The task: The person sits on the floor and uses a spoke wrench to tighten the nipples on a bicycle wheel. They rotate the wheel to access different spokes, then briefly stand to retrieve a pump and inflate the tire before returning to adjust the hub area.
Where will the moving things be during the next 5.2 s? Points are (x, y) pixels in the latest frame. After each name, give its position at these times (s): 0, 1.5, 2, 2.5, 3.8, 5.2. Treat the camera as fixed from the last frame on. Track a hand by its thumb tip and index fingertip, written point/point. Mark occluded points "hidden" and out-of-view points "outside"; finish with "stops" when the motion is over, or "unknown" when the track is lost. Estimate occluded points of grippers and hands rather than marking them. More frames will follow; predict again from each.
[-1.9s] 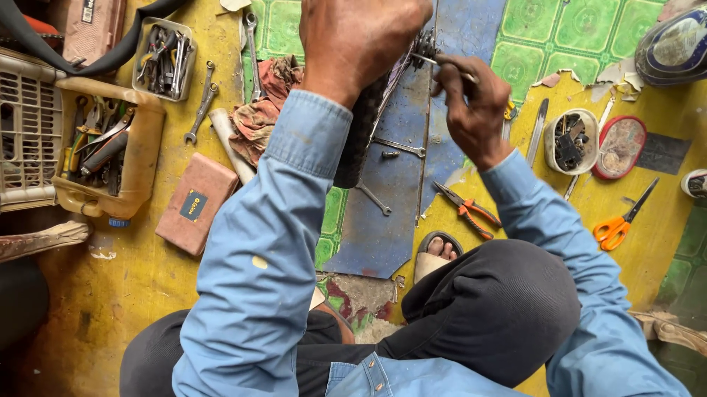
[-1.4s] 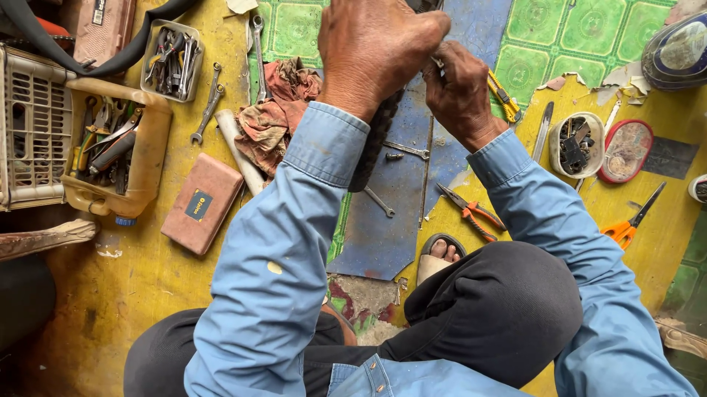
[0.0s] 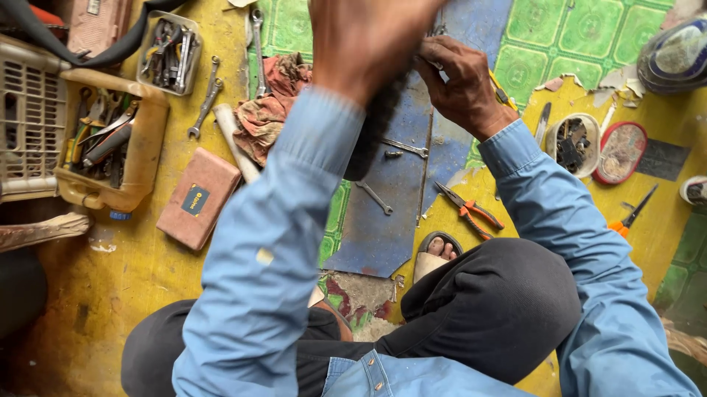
bicycle wheel with purple rim: (378, 116) (404, 116) (406, 107) (378, 78) (360, 66) (368, 66)
thin metal wrench: (441, 73) (482, 59) (439, 77) (462, 56) (424, 88) (450, 123)
left hand: (432, 18)/(396, 15) outside/(428, 17) outside/(425, 6) outside outside/(329, 2) (373, 19)/outside
right hand: (417, 62)/(416, 54) (467, 32)/(463, 38) (440, 68)/(435, 63) (468, 64)/(464, 51) (440, 96)/(432, 91) (406, 54)/(408, 49)

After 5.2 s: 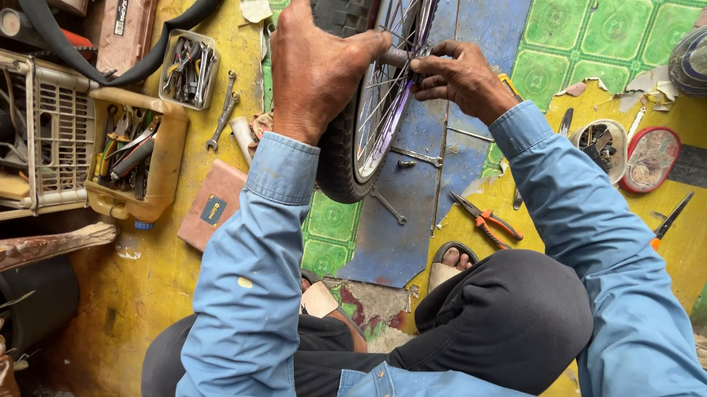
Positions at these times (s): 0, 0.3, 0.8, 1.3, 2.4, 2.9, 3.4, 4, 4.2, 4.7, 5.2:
bicycle wheel with purple rim: (378, 83) (377, 84) (375, 83) (371, 81) (353, 80) (354, 82) (353, 80) (296, 86) (307, 106) (346, 108) (340, 111)
left hand: (382, 36)/(342, 14) (383, 39)/(344, 15) (381, 39)/(343, 15) (369, 40)/(333, 9) (341, 52)/(309, 24) (341, 56)/(313, 31) (321, 65)/(301, 39) (228, 102)/(217, 96) (230, 128)/(232, 130) (290, 137)/(256, 162) (305, 125)/(253, 120)
right hand: (418, 64)/(421, 59) (419, 63)/(421, 58) (413, 70)/(425, 53) (402, 87)/(421, 40) (400, 82)/(414, 36) (399, 85)/(420, 37) (389, 83)/(408, 43) (386, 130)/(406, 90) (402, 125)/(432, 95) (424, 120)/(448, 80) (398, 96)/(402, 62)

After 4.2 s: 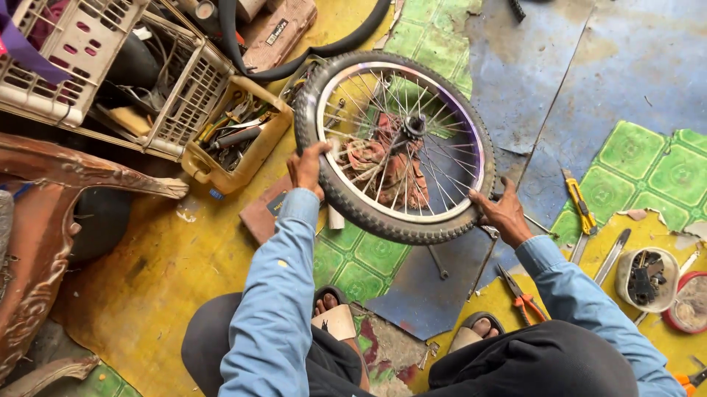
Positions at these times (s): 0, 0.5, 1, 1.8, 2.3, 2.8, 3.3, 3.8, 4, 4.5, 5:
bicycle wheel with purple rim: (395, 147) (420, 161) (419, 161) (415, 160) (406, 156) stops
left hand: (328, 142)/(325, 144) (361, 168)/(320, 179) (381, 163)/(338, 143) (418, 169)/(404, 142) (382, 183)/(361, 157) (261, 257)/(234, 231) outside outside outside outside outside
right hand: (469, 191)/(500, 176) (486, 195)/(517, 169) (476, 166)/(487, 140) (502, 194)/(504, 177) (538, 198)/(543, 181) (673, 305)/(692, 300) outside outside outside outside outside

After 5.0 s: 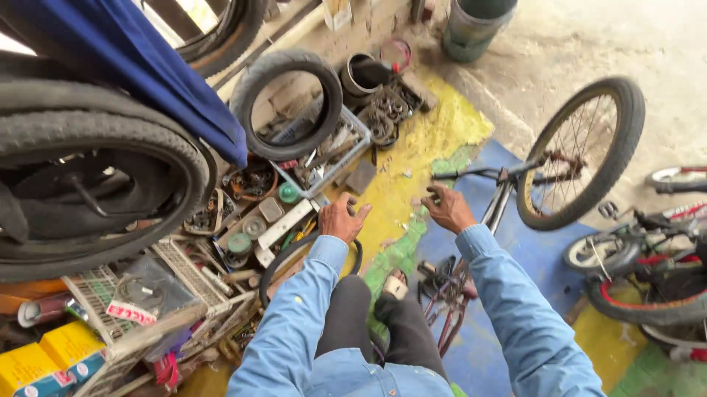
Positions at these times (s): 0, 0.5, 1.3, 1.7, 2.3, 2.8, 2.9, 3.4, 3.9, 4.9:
black bottle with thin nozzle: hidden hidden hidden hidden hidden (296, 133) (280, 166) outside outside outside
left hand: (371, 207)/(354, 203) (383, 132)/(366, 131) (355, 74)/(340, 82) (346, 81)/(336, 95) (337, 74)/(325, 86) (319, 137)/(286, 149) (295, 165)/(274, 175) (262, 396)/outside outside outside
right hand: (422, 198)/(429, 187) (433, 142)/(440, 133) (379, 6)/outside outside unknown

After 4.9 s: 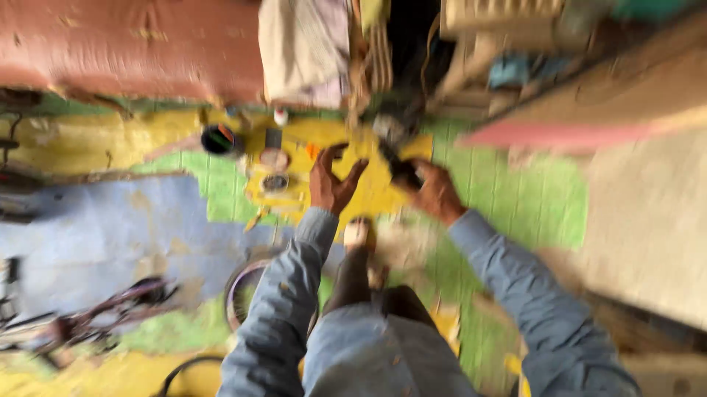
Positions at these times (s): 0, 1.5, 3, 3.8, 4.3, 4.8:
black bottle with thin nozzle: (400, 168) (295, 281) (253, 280) stops
left hand: (364, 166)/(345, 150) (299, 356)/(290, 365) (271, 327)/(267, 349) (275, 318)/(262, 347) stops
right hand: (394, 182)/(404, 165) (306, 277)/(288, 273) (251, 274)/(246, 276) (246, 268)/(244, 269) (248, 274)/(244, 273) (250, 274)/(244, 274)

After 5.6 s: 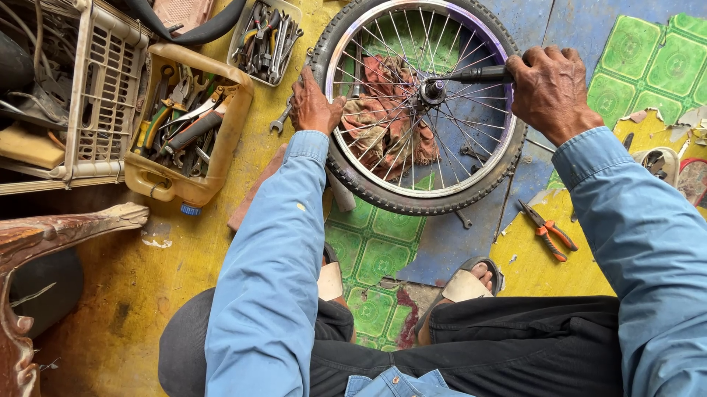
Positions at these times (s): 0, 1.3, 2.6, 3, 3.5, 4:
black bottle with thin nozzle: (485, 74) (491, 75) (500, 82) (503, 86) stops
right hand: (498, 76)/(506, 62) (509, 72)/(512, 64) (517, 85)/(522, 73) (522, 89)/(521, 75) (526, 93)/(524, 79) (526, 98)/(523, 82)

